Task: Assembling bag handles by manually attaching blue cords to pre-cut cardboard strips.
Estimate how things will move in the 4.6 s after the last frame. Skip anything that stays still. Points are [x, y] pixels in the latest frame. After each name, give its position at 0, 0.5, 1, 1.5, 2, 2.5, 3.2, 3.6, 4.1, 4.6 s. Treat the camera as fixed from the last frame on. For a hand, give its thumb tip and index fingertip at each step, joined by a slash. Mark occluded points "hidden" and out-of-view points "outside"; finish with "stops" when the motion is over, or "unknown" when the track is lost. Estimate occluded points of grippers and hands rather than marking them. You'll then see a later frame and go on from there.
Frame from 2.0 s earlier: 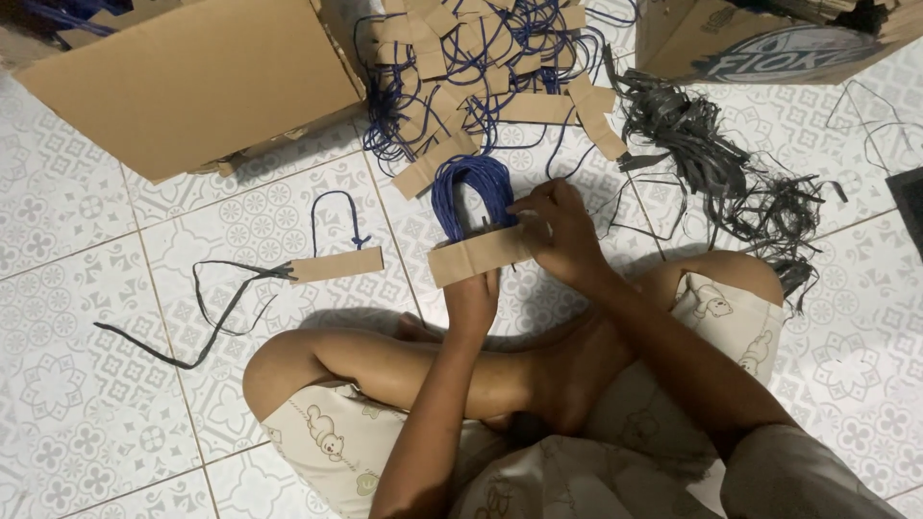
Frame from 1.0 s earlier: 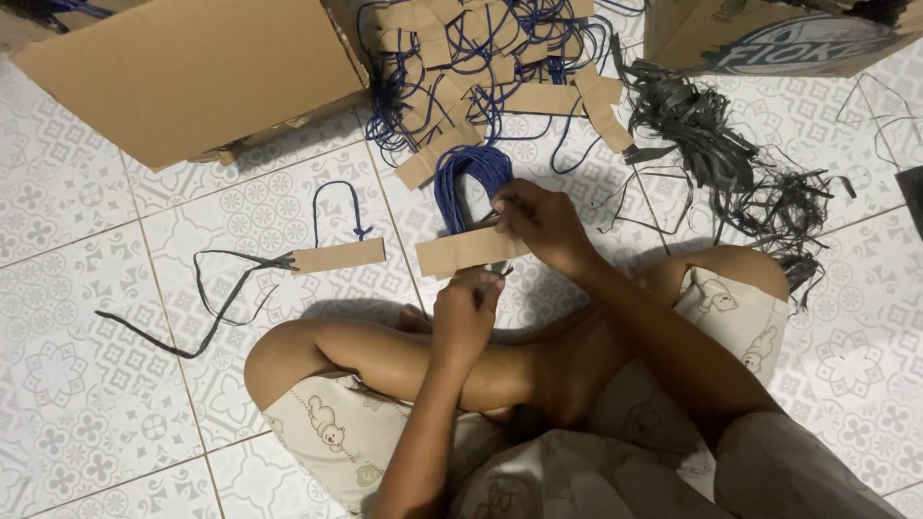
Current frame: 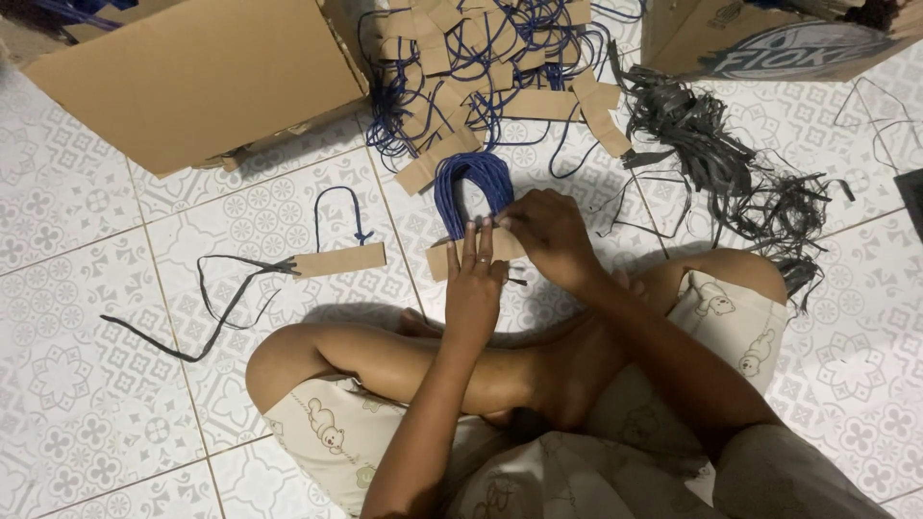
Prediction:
bundle of blue cord handles on cardboard strips: [476, 226] [473, 224] [476, 216] [483, 205] [483, 212] [473, 218] [473, 226] stops
cardboard strip with blue cord: hidden hidden hidden hidden [494, 75] [477, 247] [473, 254] [474, 251] [470, 258] hidden
black plastic tie strip: [515, 281] [512, 262] [502, 242] [491, 222] [496, 229] hidden hidden hidden [513, 286] [517, 271]
left hand: [507, 273]/[498, 268] [512, 259]/[505, 258] [499, 240]/[502, 244] [491, 234]/[495, 228] [499, 241]/[503, 238] [489, 252]/[478, 236] [488, 258]/[478, 238] [494, 250]/[482, 224] [516, 283]/[514, 283] [518, 267]/[513, 265]
right hand: [504, 218]/[501, 215] [496, 223]/[497, 222] [476, 220]/[485, 221] [443, 99]/[441, 86] [543, 63]/[552, 55] [527, 223]/[520, 208] [485, 232]/[489, 224] [491, 225]/[487, 215] [489, 237]/[487, 231] [489, 234]/[489, 227]

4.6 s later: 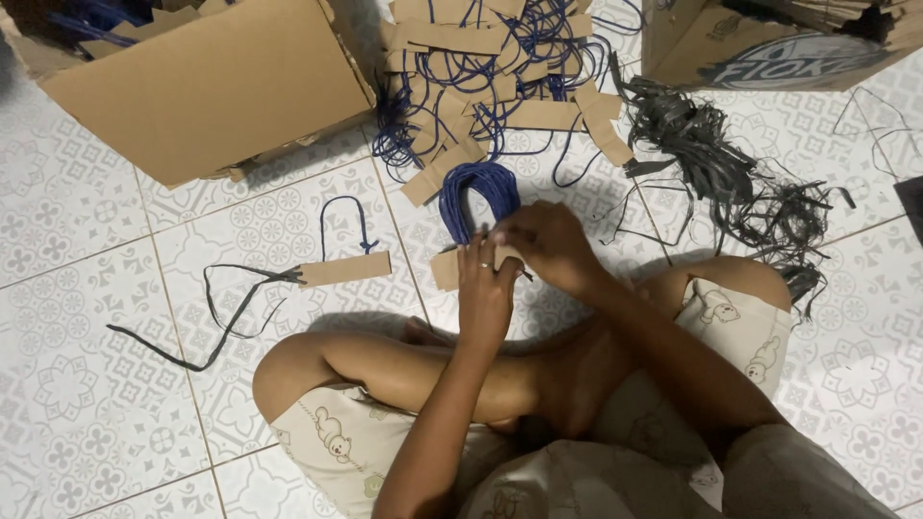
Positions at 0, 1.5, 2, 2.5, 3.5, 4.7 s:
bundle of blue cord handles on cardboard strips: [482, 234] [489, 225] [501, 215] [499, 212] [494, 214] [495, 222]
cardboard strip with blue cord: [454, 37] [454, 37] [454, 37] [452, 25] [504, 242] [498, 258]
black plastic tie strip: [524, 274] [522, 235] [516, 226] [518, 223] hidden [518, 274]
left hand: [524, 270]/[519, 268] [531, 244]/[528, 244] [524, 246]/[527, 239] [520, 247]/[529, 234] [517, 248]/[509, 229] [521, 284]/[520, 282]
right hand: [496, 237]/[496, 230] [527, 199]/[524, 214] [505, 56]/[501, 51] [489, 49]/[484, 18] [534, 258]/[531, 210] [529, 211]/[524, 207]

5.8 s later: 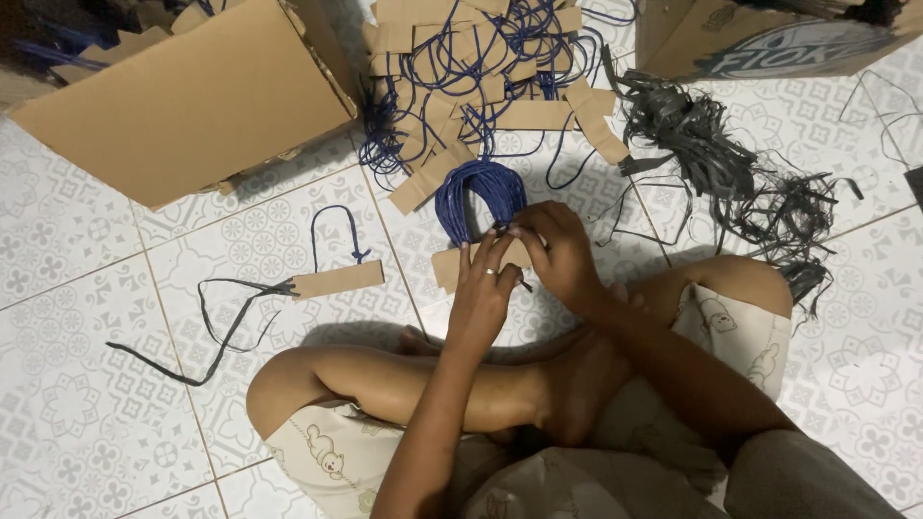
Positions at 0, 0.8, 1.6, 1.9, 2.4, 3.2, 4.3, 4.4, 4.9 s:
black plastic tie strip: [524, 284] [501, 259] stops
right hand: [513, 224]/[512, 228] [513, 245]/[513, 245] [473, 181]/[474, 168] [450, 182]/[442, 184] [447, 194]/[455, 199] [447, 201]/[460, 198] [485, 209]/[511, 140] [493, 214]/[528, 157] [491, 189]/[497, 163]

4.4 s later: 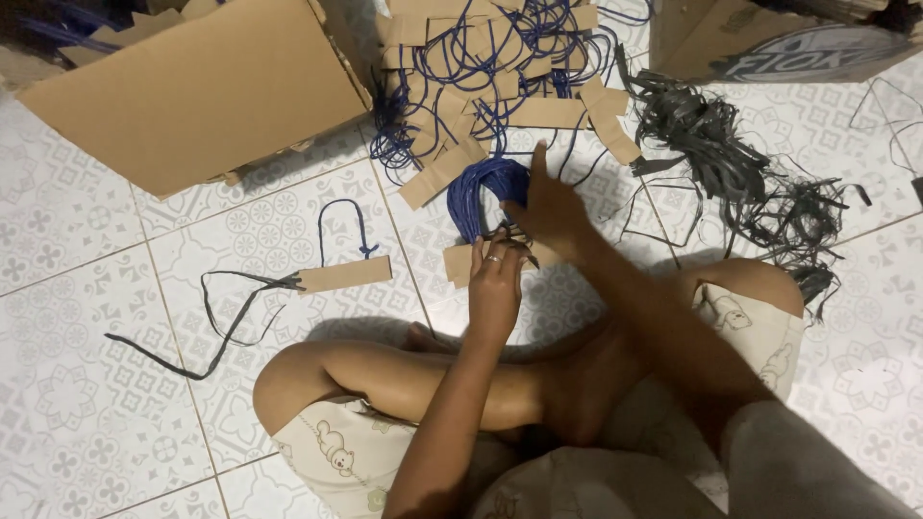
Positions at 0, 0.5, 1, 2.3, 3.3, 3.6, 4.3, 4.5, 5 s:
bundle of blue cord handles on cardboard strips: [496, 231] [491, 233] [492, 232] [471, 212] [474, 218] [474, 218] [478, 217] [477, 218] [478, 210]
black plastic tie strip: [521, 249] [520, 250] [521, 248] [480, 214] [487, 218] [480, 217] [484, 211] [483, 215] [501, 224]
left hand: [526, 255]/[526, 255] [524, 254]/[524, 253] [523, 254]/[523, 252] [491, 230]/[493, 229] [496, 225]/[497, 228] [493, 229]/[496, 230] [496, 235]/[500, 237] [500, 238]/[504, 239] [505, 238]/[498, 234]
right hand: [505, 206]/[542, 149] [504, 181]/[510, 155] [495, 175]/[500, 157] [531, 254]/[518, 205] [541, 181]/[530, 230] [541, 188]/[549, 171] [492, 215]/[483, 210] [493, 218]/[485, 213] [513, 223]/[508, 214]

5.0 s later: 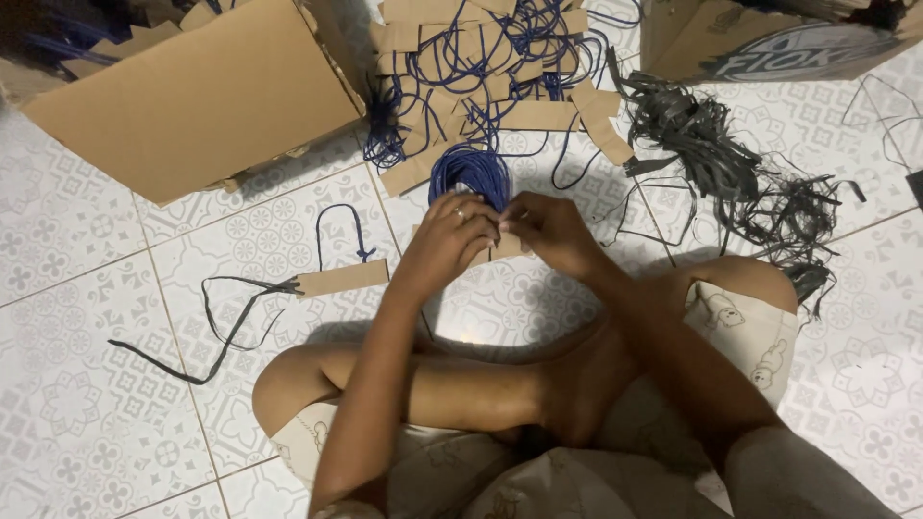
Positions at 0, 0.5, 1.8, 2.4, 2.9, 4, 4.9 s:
black plastic tie strip: [495, 228] [496, 234] [495, 238] [488, 247] stops
left hand: [498, 241]/[492, 237] [496, 237]/[489, 237] [488, 236]/[480, 236] [481, 248]/[480, 241] [490, 253]/[484, 247] [489, 244]/[478, 250] [485, 241]/[479, 247]
right hand: [506, 226]/[502, 217] [512, 226]/[507, 223] [502, 240]/[501, 238] [491, 255]/[489, 261] [500, 241]/[494, 235] [497, 243]/[495, 230] [491, 248]/[490, 229]

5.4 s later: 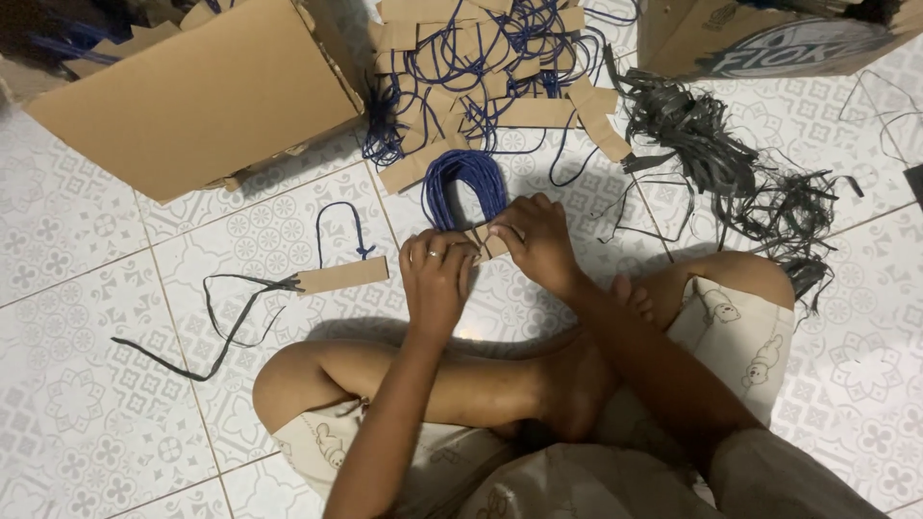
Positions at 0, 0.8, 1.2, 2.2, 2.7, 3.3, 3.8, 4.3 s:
left hand: [475, 250]/[471, 254] [487, 265]/[489, 266] [476, 240]/[460, 233] [491, 249]/[495, 252] [489, 254]/[490, 255] [487, 254]/[481, 256] [491, 260]/[487, 261] [489, 263]/[486, 268]
right hand: [490, 226]/[492, 228] [490, 226]/[492, 223] [486, 233]/[488, 233] [499, 229]/[490, 224] [494, 238]/[491, 243] [503, 231]/[500, 237] [516, 242]/[507, 257] [505, 243]/[489, 249]

